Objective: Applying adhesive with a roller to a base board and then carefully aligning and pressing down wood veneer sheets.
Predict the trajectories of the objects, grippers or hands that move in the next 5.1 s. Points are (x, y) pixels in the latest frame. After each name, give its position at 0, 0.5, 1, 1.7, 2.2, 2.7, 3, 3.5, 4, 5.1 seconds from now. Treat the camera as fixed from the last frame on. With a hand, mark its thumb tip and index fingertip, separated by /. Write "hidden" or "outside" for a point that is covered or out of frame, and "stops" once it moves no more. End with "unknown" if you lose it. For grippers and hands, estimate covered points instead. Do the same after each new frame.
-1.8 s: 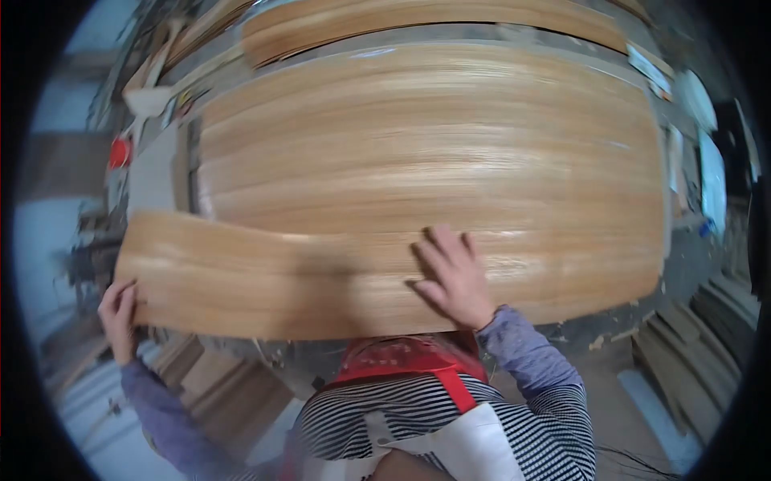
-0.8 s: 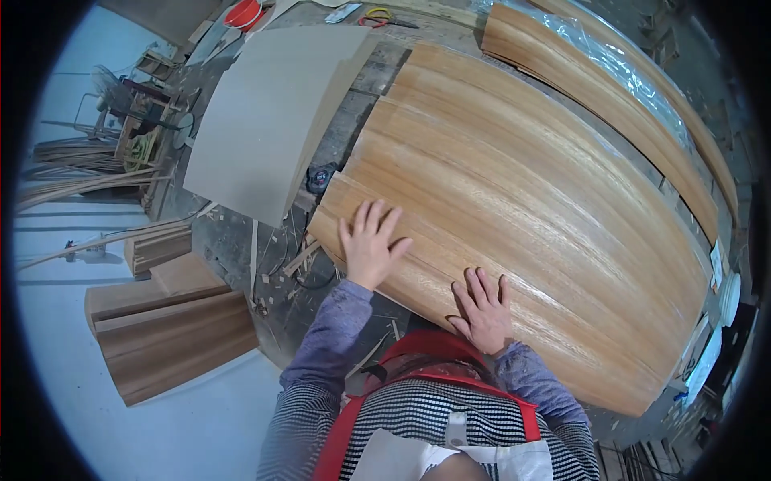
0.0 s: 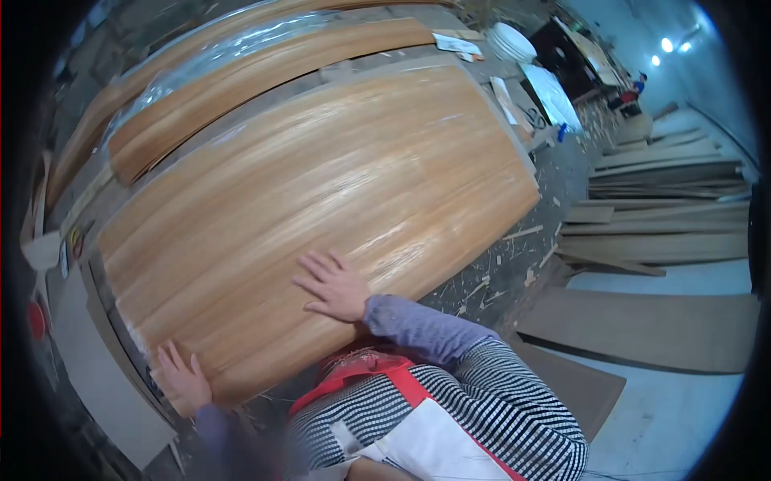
long wood veneer sheet: (343, 222) (343, 222) (343, 222) (343, 222) (343, 222) (229, 285) (227, 283) (236, 274) (294, 248) (396, 186)
left hand: (190, 356)/(167, 343) (287, 275)/(256, 269) (452, 243)/(444, 207) (232, 352)/(204, 343) (150, 361)/(150, 362) (143, 353)/(143, 353) (137, 350)/(136, 350) (173, 356)/(169, 354) (159, 349)/(156, 349) (249, 289)/(244, 278)
right hand: (309, 307)/(298, 275) (497, 169)/(502, 153) (469, 212)/(469, 188) (345, 311)/(325, 275) (250, 364)/(222, 347) (209, 344)/(190, 325) (196, 334)/(190, 326) (201, 334)/(196, 328) (235, 315)/(232, 309) (396, 211)/(398, 211)

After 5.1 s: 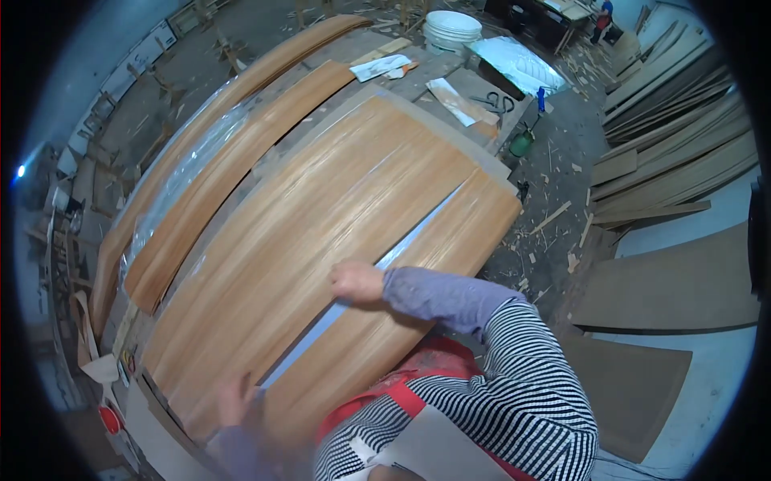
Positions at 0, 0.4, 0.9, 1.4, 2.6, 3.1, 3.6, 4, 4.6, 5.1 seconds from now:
long wood veneer sheet: (343, 265) (344, 254) (346, 295) stops
rectangular metal scraper: (455, 103) (455, 103) (454, 99) (462, 94) (257, 380) (231, 433) (429, 190) (430, 242) outside (206, 435)
left hand: (249, 387)/(244, 378) (262, 359)/(260, 357) (342, 334)/(322, 306) (464, 230)/(459, 202) (222, 430)/(207, 424) (219, 454)/(204, 448) (241, 418)/(221, 407) (246, 420)/(224, 409) outside outside
right hand: (342, 296)/(346, 294) (412, 229)/(413, 227) (458, 118)/(465, 105) (465, 113)/(476, 106) (291, 379)/(269, 365) (252, 438)/(234, 424) (457, 211)/(461, 196) (453, 268)/(448, 249) (251, 479)/(229, 475) (230, 440)/(212, 431)

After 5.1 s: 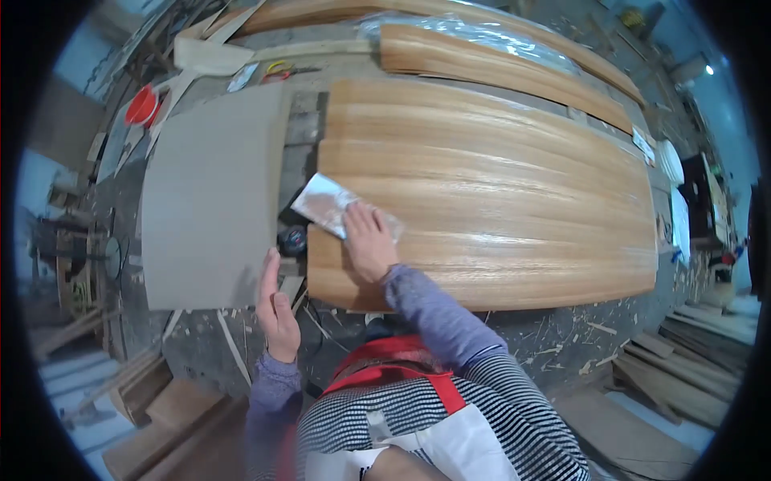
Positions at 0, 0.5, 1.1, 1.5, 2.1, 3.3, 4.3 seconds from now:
rectangular metal scraper: (343, 213) (467, 217) (544, 202) (586, 156) (481, 142) (329, 157) (410, 284)
left hand: (272, 295)/(268, 260) (456, 210)/(447, 185) unknown
right hand: (363, 244)/(356, 216) (502, 240)/(510, 223) (583, 207)/(584, 195) (608, 175)/(609, 169) (517, 144)/(518, 129) (371, 164)/(346, 153) (433, 288)/(409, 281)

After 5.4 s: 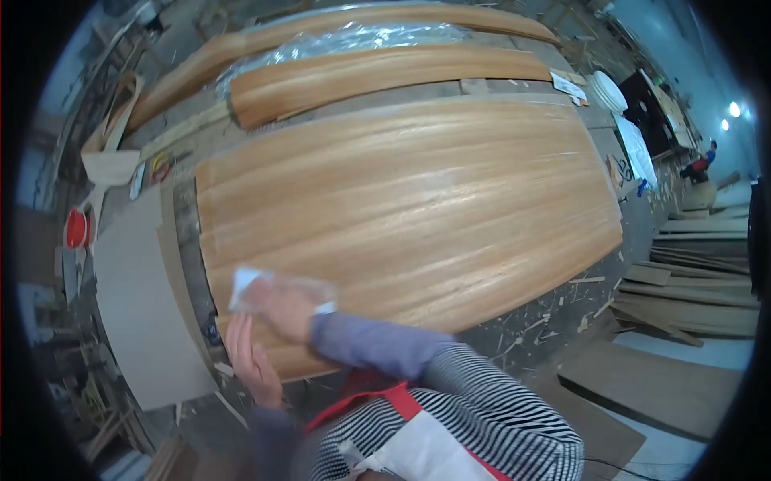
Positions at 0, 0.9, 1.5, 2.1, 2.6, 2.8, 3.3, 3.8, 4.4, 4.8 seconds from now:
rectangular metal scraper: (279, 295) (583, 222) (595, 157) (572, 133) (609, 139) (609, 139) (609, 139) hidden hidden hidden
small flat knife: (610, 157) (610, 157) (610, 157) (610, 157) (614, 161) (616, 163) (571, 183) (446, 238) (268, 365) (268, 366)
left hand: (256, 343)/(248, 320) (496, 229)/(495, 204) (502, 240)/(498, 209) (490, 247)/(487, 214) (534, 233)/(525, 214) (541, 257)/(532, 242) (481, 298)/(461, 307) (292, 369)/(291, 363) (263, 372)/(260, 369) (263, 367)/(262, 365)
right hand: (278, 303)/(262, 286) (574, 216)/(571, 208) (582, 147)/(576, 143) (564, 131)/(561, 121) (613, 153)/(611, 155) (607, 157)/(605, 159) (619, 150)/(622, 150) (467, 244)/(467, 248) (275, 365)/(271, 363) (276, 366)/(274, 365)

